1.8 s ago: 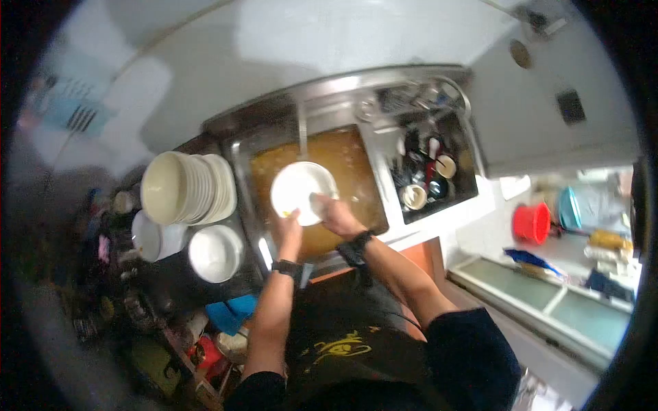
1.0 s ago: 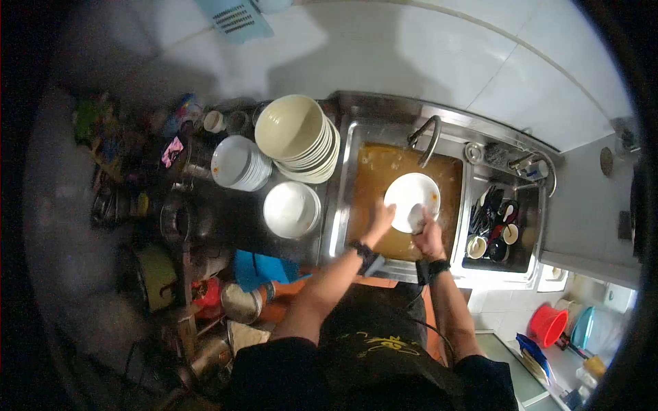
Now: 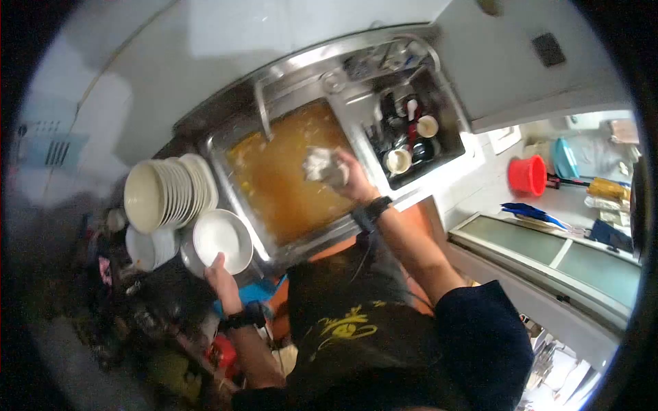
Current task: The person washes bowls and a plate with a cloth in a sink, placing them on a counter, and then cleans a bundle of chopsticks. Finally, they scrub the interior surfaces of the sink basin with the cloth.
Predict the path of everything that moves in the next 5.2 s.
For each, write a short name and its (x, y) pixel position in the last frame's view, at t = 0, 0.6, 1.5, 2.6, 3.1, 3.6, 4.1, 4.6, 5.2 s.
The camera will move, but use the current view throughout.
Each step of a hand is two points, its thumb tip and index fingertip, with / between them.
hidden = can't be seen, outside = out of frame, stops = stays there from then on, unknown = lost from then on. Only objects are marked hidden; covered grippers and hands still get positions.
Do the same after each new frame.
white bowl: (222, 241) (201, 249) stops
grey-white dishcloth: (323, 166) (318, 170) (355, 165) (275, 190) (290, 187) (288, 178) (277, 189) (275, 199) (301, 175)
left hand: (221, 253)/(218, 250) (196, 265)/(192, 272) (290, 190)/(288, 192) (254, 171)/(254, 175) (257, 171)/(265, 175) (253, 178)/(259, 174) (262, 181)/(262, 176) (253, 188)/(254, 185) (269, 197)/(266, 185)
right hand: (339, 148)/(319, 152) (329, 151)/(311, 156) (362, 159)/(352, 156) (281, 214)/(278, 207) (303, 208)/(297, 198) (298, 201)/(296, 194) (281, 202)/(271, 188) (289, 209)/(274, 195) (305, 165)/(294, 164)

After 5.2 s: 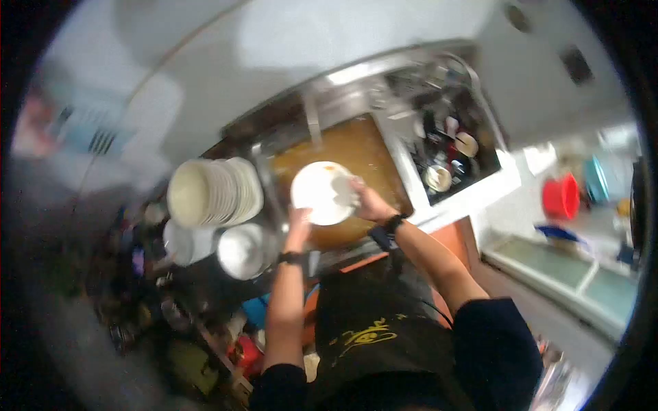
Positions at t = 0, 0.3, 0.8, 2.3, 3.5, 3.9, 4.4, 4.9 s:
white bowl with orange mark: (324, 193) (332, 194) (338, 194) (332, 199) (242, 254) stops
white bowl with orange mark: hidden hidden hidden hidden hidden hidden (328, 203) (326, 188)
grey-white dishcloth: (345, 191) (348, 192) (348, 195) (371, 204) (376, 191) (400, 191) (386, 193) (317, 202)
left hand: (313, 210)/(311, 198) (308, 198)/(306, 185) (321, 197)/(316, 192) (317, 210)/(314, 205) (335, 213)/(334, 203) (339, 212)/(337, 212) (317, 206)/(318, 188) (307, 185)/(308, 187)
right hand: (350, 182)/(339, 180) (343, 183)/(343, 182) (344, 186)/(345, 186) (366, 181)/(351, 186) (385, 173)/(375, 176) (410, 177)/(401, 179) (390, 179)/(380, 182) (327, 224)/(325, 216)

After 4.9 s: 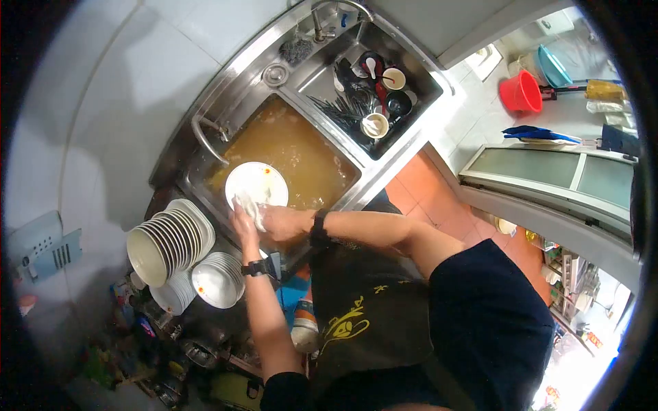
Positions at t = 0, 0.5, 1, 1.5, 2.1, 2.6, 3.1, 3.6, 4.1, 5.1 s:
white bowl with orange mark: (256, 191) (257, 202) (252, 205) (251, 204) (271, 183) (268, 191) (263, 188) (217, 287) stops
grey-white dishcloth: (252, 210) (271, 205) (266, 199) (267, 171) (278, 185) (280, 175) (288, 173) (295, 171) (289, 173) (356, 103)
left hand: (235, 199)/(240, 198) (232, 210)/(236, 205) (230, 212)/(236, 206) (241, 224)/(240, 216) (257, 204)/(251, 199) (253, 213)/(250, 211) (254, 204)/(249, 203) (215, 301)/(210, 299) (215, 302)/(210, 309) (302, 207)/(298, 207)
right hand: (270, 226)/(267, 219) (288, 218)/(278, 210) (285, 215)/(275, 207) (276, 180)/(264, 177) (271, 181)/(267, 182) (271, 182)/(269, 180) (277, 187)/(270, 183) (297, 150)/(284, 160) (291, 153)/(277, 161) (362, 90)/(348, 92)

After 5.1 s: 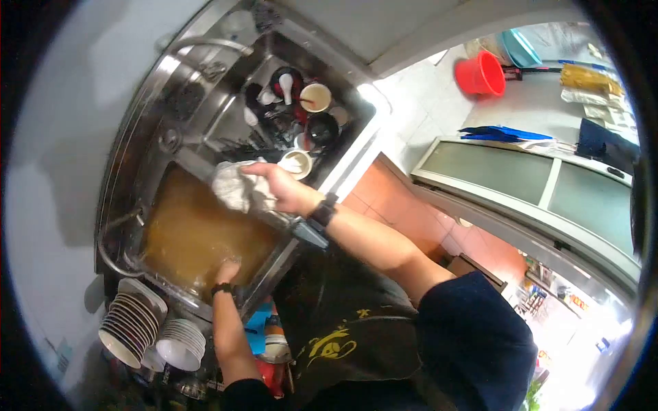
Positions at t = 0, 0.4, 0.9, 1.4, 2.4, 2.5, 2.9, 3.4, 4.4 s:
grey-white dishcloth: (243, 187) (238, 174) (205, 232) (268, 222) (281, 235) stops
cream cup with white spoons: (296, 164) (296, 164) (296, 164) (296, 164) (296, 165) (285, 164) (234, 224) (218, 235) hidden
small black bowl: (321, 129) (321, 129) (321, 129) (321, 129) (321, 129) (321, 129) (321, 129) (325, 130) (266, 158)
left hand: (236, 260)/(233, 259) (214, 240)/(212, 241) (199, 247)/(205, 231) (284, 234)/(279, 217) (280, 235)/(264, 228) (276, 235)/(259, 227) (232, 235)/(226, 224) (208, 229)/(209, 237) (237, 227)/(231, 224)
right hand: (247, 167)/(231, 174) (232, 161)/(222, 163) (206, 253)/(194, 227) (282, 190)/(277, 175) (285, 156)/(284, 153) (278, 158)/(277, 152) (239, 207)/(240, 197) (326, 118)/(330, 116) (278, 158)/(266, 150)

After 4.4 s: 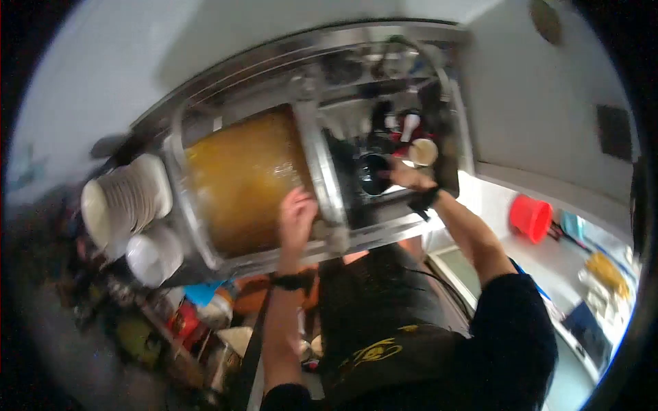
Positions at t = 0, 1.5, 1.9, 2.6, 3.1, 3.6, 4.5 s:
cream cup: (423, 152) (279, 191) (245, 197) hidden hidden hidden hidden
small black bowl: (374, 173) (300, 122) stops
small black bowl: (409, 124) (409, 124) (401, 127) (329, 154) (226, 189) (211, 181) (211, 181)
small black bowl: (381, 116) (381, 116) (381, 116) (381, 116) (378, 109) (281, 169) (261, 203)
left hand: (311, 206)/(308, 199) (285, 191)/(268, 177) (262, 194)/(241, 189) (324, 164)/(307, 146) (228, 185)/(220, 194) (267, 184)/(269, 177) (254, 211)/(247, 206)
right hand: (376, 178)/(369, 163) (339, 176)/(349, 137) (415, 125)/(416, 123) (360, 150)/(355, 140) (370, 112)/(377, 116) (296, 194)/(298, 189) (391, 172)/(391, 173)

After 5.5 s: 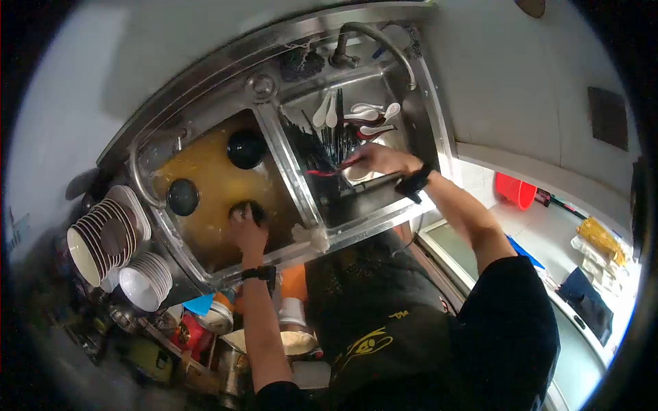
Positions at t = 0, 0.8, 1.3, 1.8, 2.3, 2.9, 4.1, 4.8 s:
small black bowl: (247, 215) (199, 206) hidden hidden hidden hidden hidden hidden
red soup spoon: (323, 173) (209, 153) hidden hidden hidden hidden hidden hidden
bunch of soup spoons: (371, 119) (371, 119) (371, 119) (369, 117) (341, 104) (348, 99) (335, 101) (233, 168)
left hand: (262, 218)/(245, 208) (212, 212)/(196, 201) (219, 204)/(214, 198) (310, 174)/(291, 149) (318, 158)/(304, 139) (313, 161)/(301, 147) (311, 159)/(303, 154) (319, 175)/(305, 162)
right hand: (358, 169)/(345, 167) (241, 159)/(241, 145) (263, 167)/(265, 163) (379, 134)/(374, 111) (353, 116)/(351, 103) (373, 109)/(370, 103) (343, 108)/(343, 90) (256, 167)/(254, 162)

